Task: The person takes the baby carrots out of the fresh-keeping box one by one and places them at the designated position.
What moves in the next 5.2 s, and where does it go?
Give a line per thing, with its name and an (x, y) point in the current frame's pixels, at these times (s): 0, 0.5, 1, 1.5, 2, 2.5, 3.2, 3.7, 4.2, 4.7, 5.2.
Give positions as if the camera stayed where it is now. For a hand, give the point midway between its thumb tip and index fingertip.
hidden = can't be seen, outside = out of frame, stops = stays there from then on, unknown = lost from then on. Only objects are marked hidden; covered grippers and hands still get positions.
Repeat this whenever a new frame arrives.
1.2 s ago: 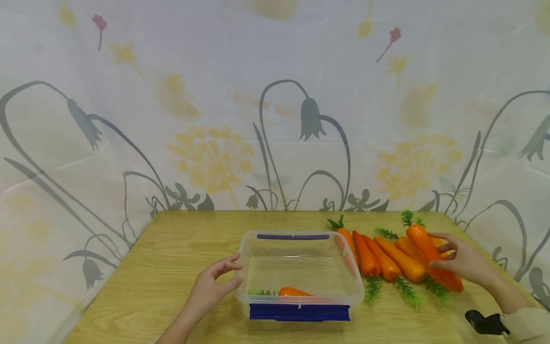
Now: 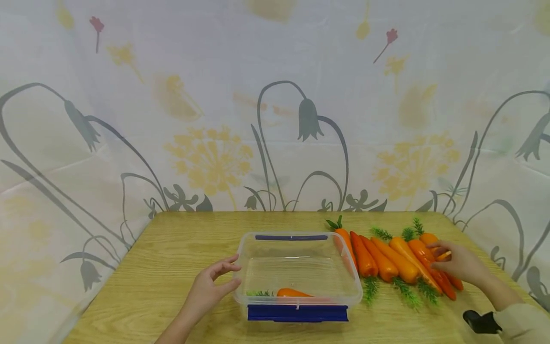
orange toy carrot with green leaves: (296, 295) (296, 295) (296, 295) (296, 295) (296, 295) (296, 295) (296, 295) (295, 294) (297, 271) (296, 271) (304, 257)
right hand: (427, 256) (400, 243) (374, 237) (352, 235) (327, 238) (308, 245) (295, 278) (297, 291) (290, 267) (291, 268) (298, 254)

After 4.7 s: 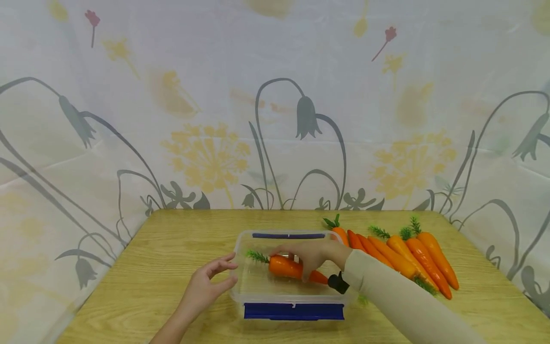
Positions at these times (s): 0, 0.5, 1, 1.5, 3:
orange toy carrot with green leaves: (293, 269) (301, 256) (318, 246) (337, 236) (418, 246)
right hand: (288, 266) (295, 253) (314, 238) (337, 229) (415, 239)

